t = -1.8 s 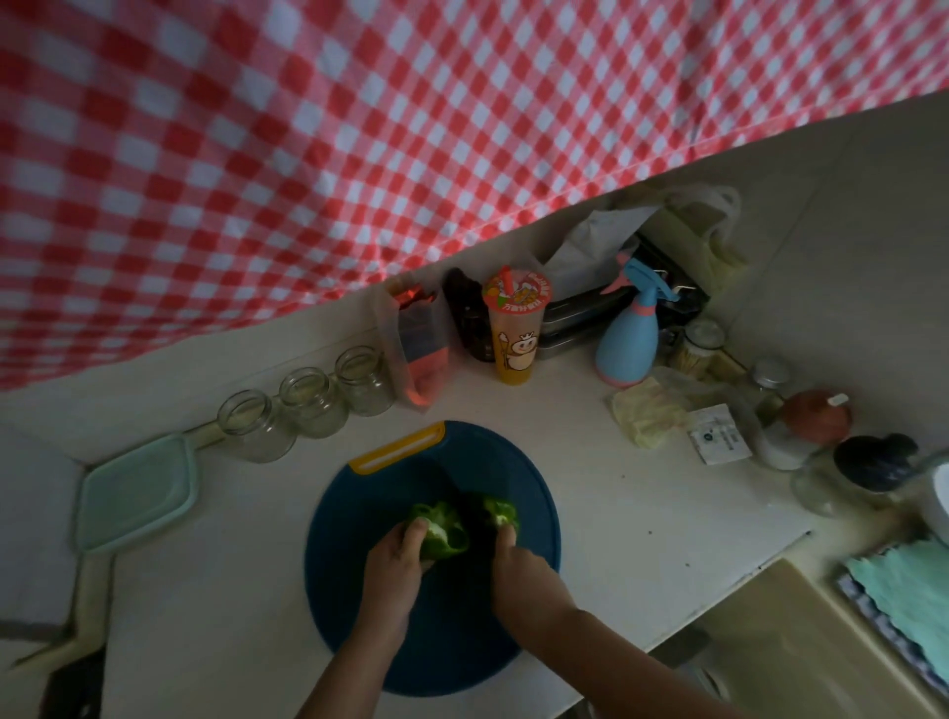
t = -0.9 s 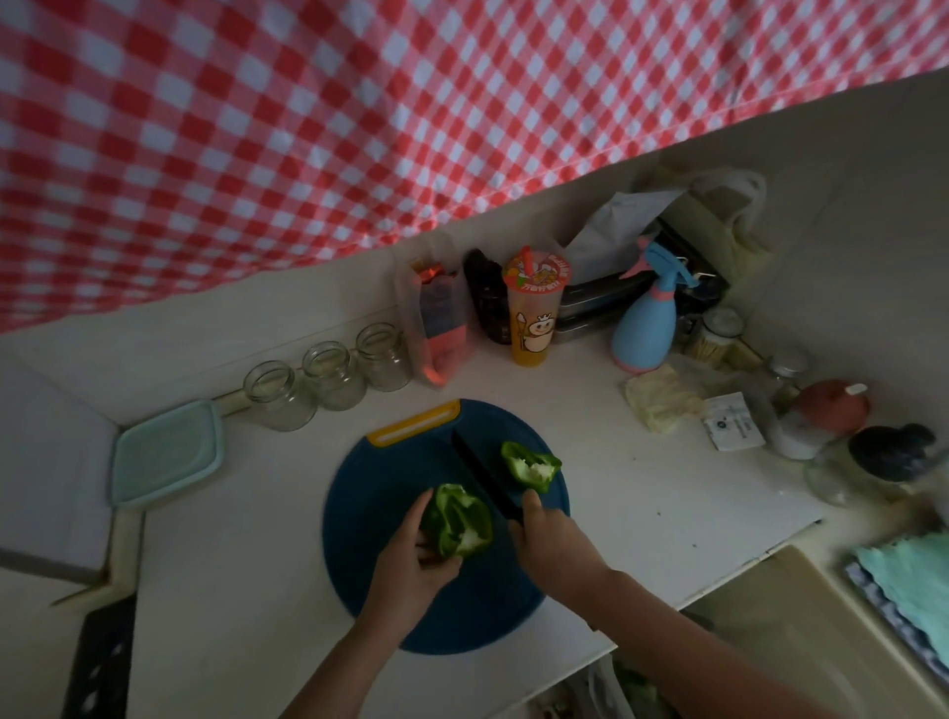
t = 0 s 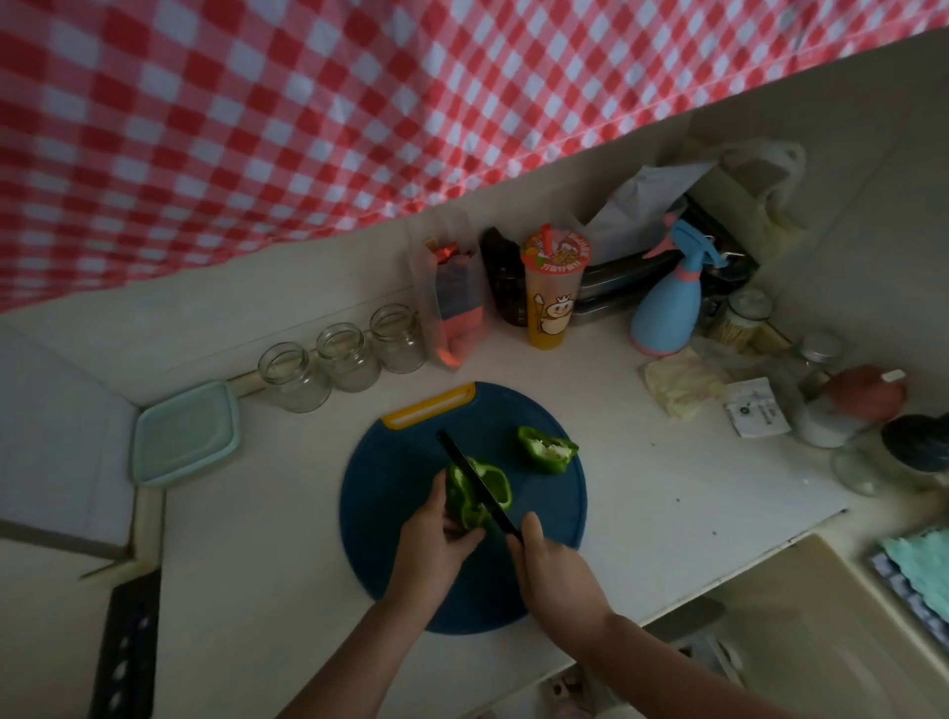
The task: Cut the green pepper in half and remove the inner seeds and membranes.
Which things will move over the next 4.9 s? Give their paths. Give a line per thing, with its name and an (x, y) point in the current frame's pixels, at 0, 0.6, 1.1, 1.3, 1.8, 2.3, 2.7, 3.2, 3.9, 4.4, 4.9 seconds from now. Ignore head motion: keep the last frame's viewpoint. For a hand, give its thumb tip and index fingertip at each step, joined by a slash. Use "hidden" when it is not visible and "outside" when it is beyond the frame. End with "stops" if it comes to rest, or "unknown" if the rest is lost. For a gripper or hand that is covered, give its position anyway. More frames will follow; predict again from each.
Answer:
black kitchen knife: (482, 489) (471, 482) (475, 472) (537, 424) (574, 441) (563, 442) (554, 441) (541, 434) (552, 423) (596, 415) (599, 415)
wide green pepper piece: (464, 497) (461, 500) (426, 482) stops
small green pepper piece: hidden hidden hidden hidden hidden hidden hidden hidden (527, 446) (561, 444) (570, 455)
left hand: (485, 532)/(448, 465) (483, 527)/(451, 467) (448, 520)/(403, 458) (458, 490)/(388, 432) (571, 460)/(530, 437) (566, 460)/(528, 436) (569, 462)/(527, 420) (555, 475)/(530, 424) (547, 482)/(507, 448) (574, 452)/(558, 412) (571, 462)/(568, 441)
right hand: (503, 535)/(513, 534) (497, 518)/(499, 511) (496, 507)/(510, 505) (558, 462)/(571, 470) (600, 454)/(615, 467) (585, 459)/(601, 473) (575, 464)/(584, 474) (558, 448)/(566, 457) (575, 441)/(595, 457) (626, 443)/(621, 421) (639, 449)/(628, 415)

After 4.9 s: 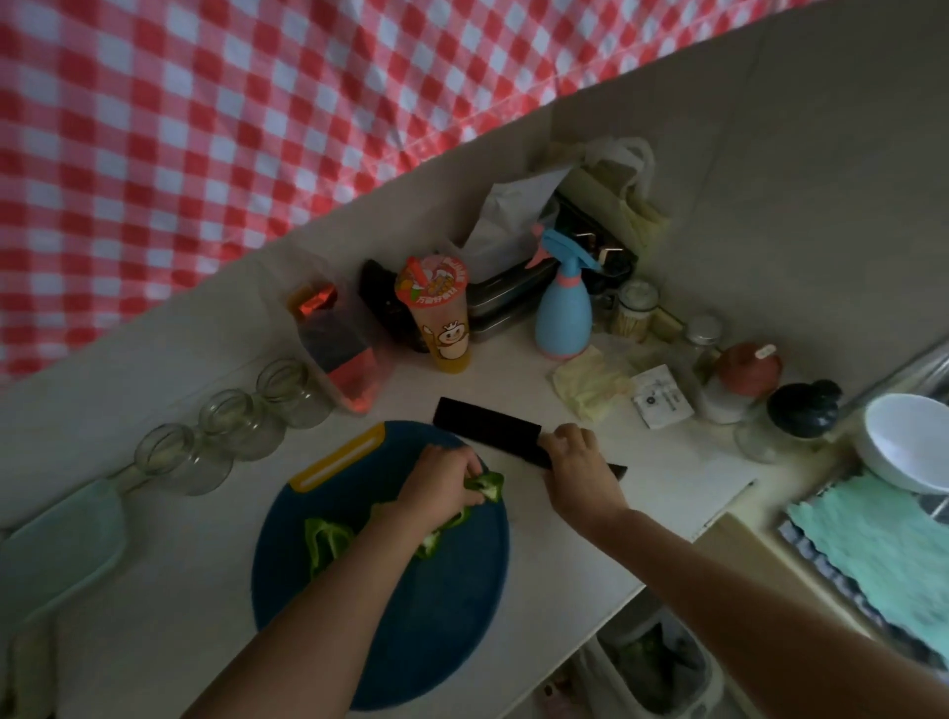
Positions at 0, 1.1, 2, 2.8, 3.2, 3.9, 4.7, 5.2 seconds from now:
small green pepper piece: (485, 485) (631, 630) (713, 668) (724, 647) (755, 662) (778, 658) (722, 644) (710, 655)
left hand: (486, 493)/(481, 471) (635, 657)/(653, 662) (713, 674)/(725, 662) (714, 667)/(730, 643) (742, 687)/(770, 659) (785, 695)/(812, 680) (727, 659)/(727, 629) (711, 678)/(703, 632)
right hand: (550, 465)/(536, 431) (634, 664)/(640, 661) (752, 688)/(743, 678) (762, 660)/(767, 656) (778, 677)/(787, 669) (786, 662)/(795, 676) (818, 686)/(811, 702) (792, 689)/(766, 668)

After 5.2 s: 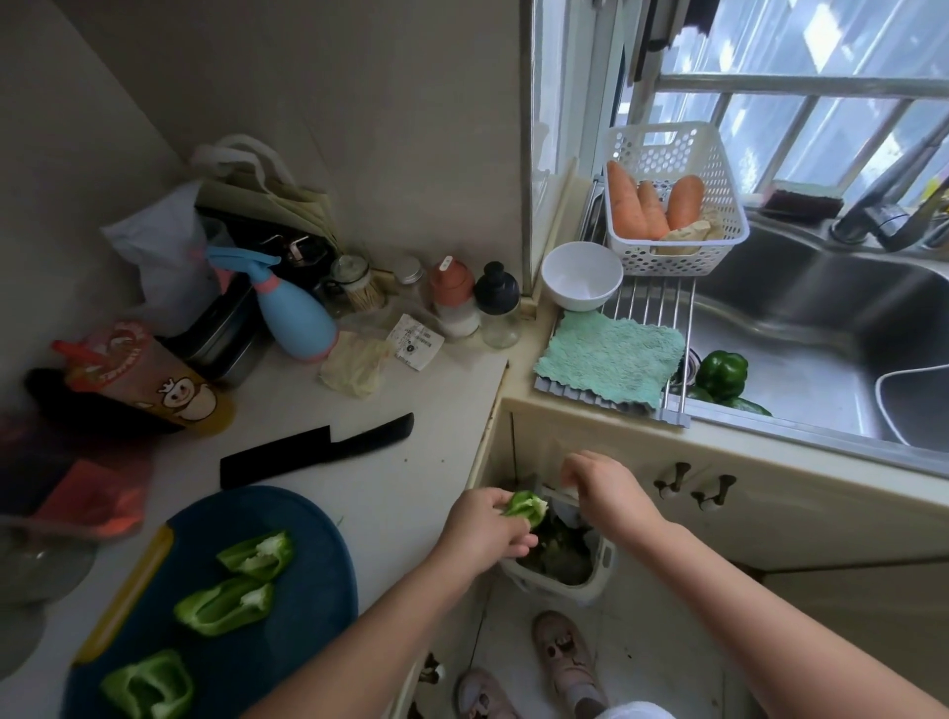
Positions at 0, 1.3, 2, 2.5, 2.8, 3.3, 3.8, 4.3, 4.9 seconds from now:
tapered green pepper piece: (257, 556) (257, 556) (257, 556) (257, 556) (257, 556) (247, 557) (278, 524) (406, 464) (548, 457)
small green pepper piece: (523, 508) (543, 481) (503, 477) (403, 469) (175, 549) (182, 562) (184, 565) stops
left hand: (526, 524)/(515, 496) (547, 502)/(559, 473) (502, 466)/(499, 474) (395, 464)/(404, 466) (162, 541)/(172, 538) (160, 563)/(172, 561) (186, 508)/(176, 493) (404, 471)/(401, 426) (559, 502)/(567, 433)
right hand: (587, 490)/(566, 489) (560, 478)/(556, 479) (603, 480)/(601, 493) (487, 465)/(484, 457) (336, 524)/(318, 497) (262, 550)/(261, 532) (295, 535)/(300, 523) (402, 474)/(411, 470) (540, 488)/(542, 479)

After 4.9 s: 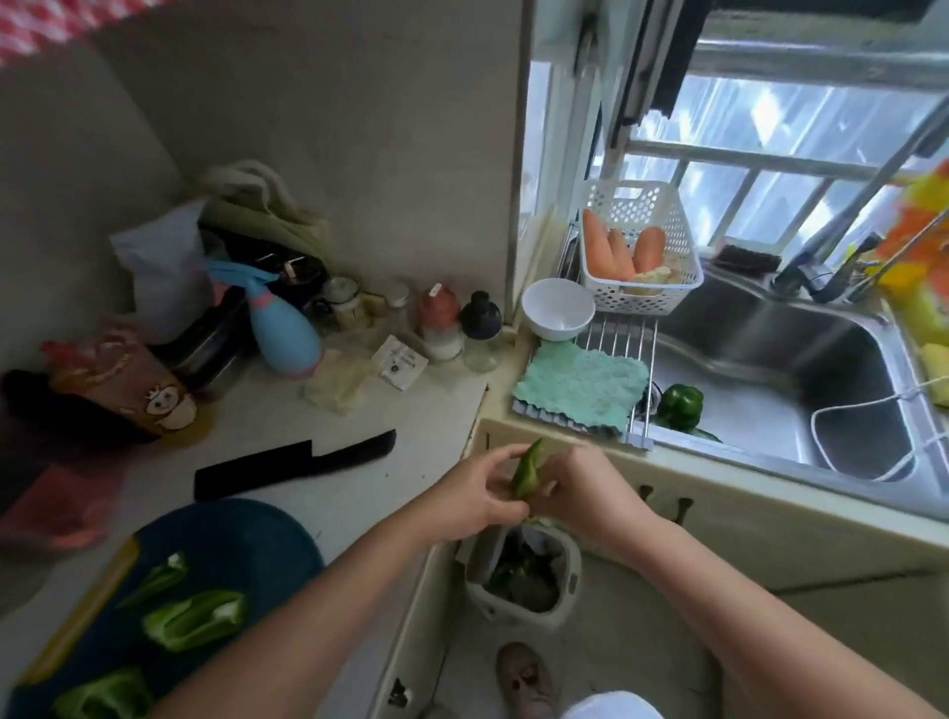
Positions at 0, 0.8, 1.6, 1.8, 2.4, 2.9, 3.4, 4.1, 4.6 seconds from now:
tapered green pepper piece: (526, 470) (518, 480) (484, 489) (487, 491) (518, 482) (529, 494) (537, 503) (537, 469) (536, 482)
left hand: (536, 511)/(545, 447) (522, 514)/(529, 460) (484, 509)/(496, 477) (484, 525)/(497, 480) (522, 526)/(546, 480) (526, 517)/(547, 493) (546, 522)/(560, 499) (553, 490)/(541, 424) (554, 505)/(550, 436)
right hand: (519, 499)/(520, 491) (519, 513)/(533, 505) (538, 482)/(541, 492) (539, 483)/(533, 479) (526, 504)/(534, 500) (528, 507)/(534, 513) (541, 514)/(555, 523) (540, 466)/(537, 489) (539, 480)/(525, 497)

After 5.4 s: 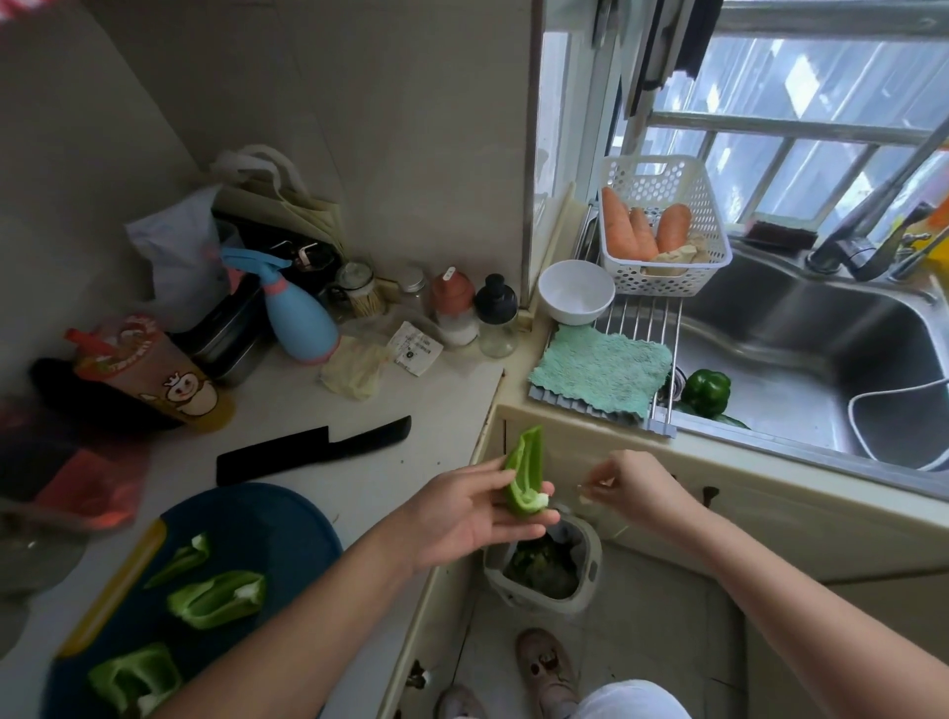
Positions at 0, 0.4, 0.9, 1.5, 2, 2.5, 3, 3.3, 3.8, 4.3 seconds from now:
tapered green pepper piece: (525, 471) (522, 469) (551, 461) (545, 442) (536, 448) (518, 420) (521, 446) (527, 459) stops
left hand: (516, 474)/(542, 462) (508, 476)/(538, 451) (553, 505)/(560, 430) (553, 488)/(564, 406) (558, 489)/(565, 436) (544, 459)/(550, 416) (544, 476)/(542, 415) (535, 491)/(545, 422) (556, 502)/(566, 440) (552, 503)/(564, 435)
right hand: (581, 486)/(580, 491) (581, 472)/(572, 478) (544, 497)/(550, 495) (546, 476)/(542, 477) (541, 477)/(544, 481) (553, 451)/(523, 430) (588, 449)/(579, 456) (589, 456)/(576, 459) (537, 488)/(528, 474) (541, 478)/(530, 473)

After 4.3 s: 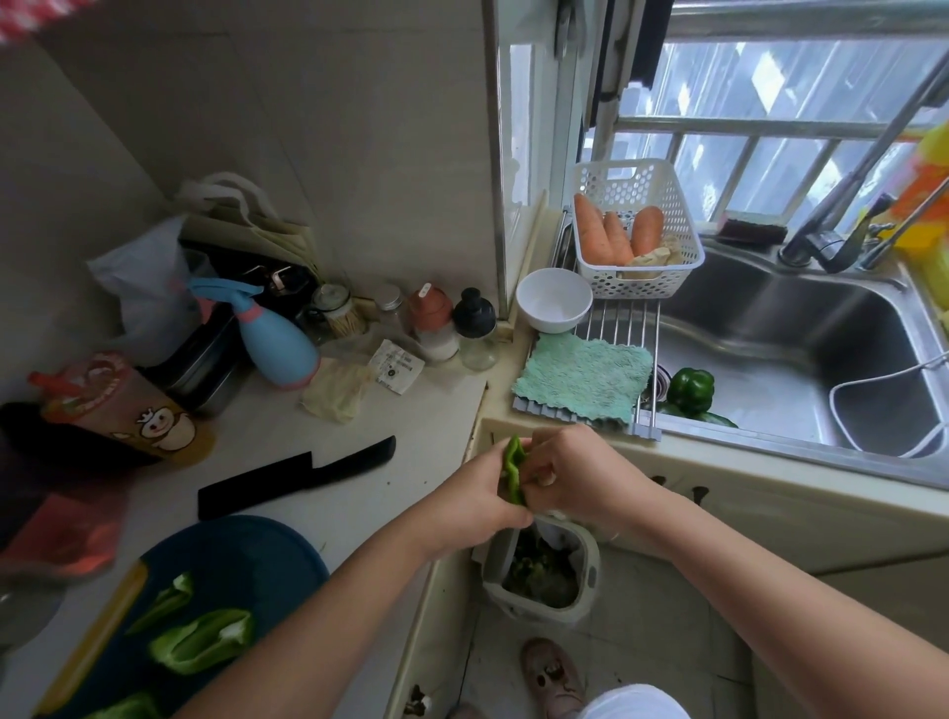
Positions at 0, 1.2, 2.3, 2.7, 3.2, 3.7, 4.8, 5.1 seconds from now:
long green pepper piece: (202, 640) (202, 640) (202, 640) (202, 640) (202, 640) (202, 640) (243, 580) (252, 551)
tapered green pepper piece: (513, 471) (518, 479) (481, 492) (492, 501) (425, 528) (164, 595) (181, 618) (188, 600)
left hand: (538, 520)/(546, 448) (539, 512)/(535, 447) (473, 473)/(503, 488) (479, 480)/(514, 501) (431, 527)/(454, 523) (191, 598)/(200, 585) (175, 614)/(188, 588) (209, 536)/(209, 513)
right hand: (526, 494)/(514, 490) (533, 485)/(529, 481) (580, 486)/(554, 491) (580, 492)/(559, 498) (553, 503)/(538, 514) (376, 511)/(375, 488) (289, 581)/(292, 561) (300, 558)/(295, 535)

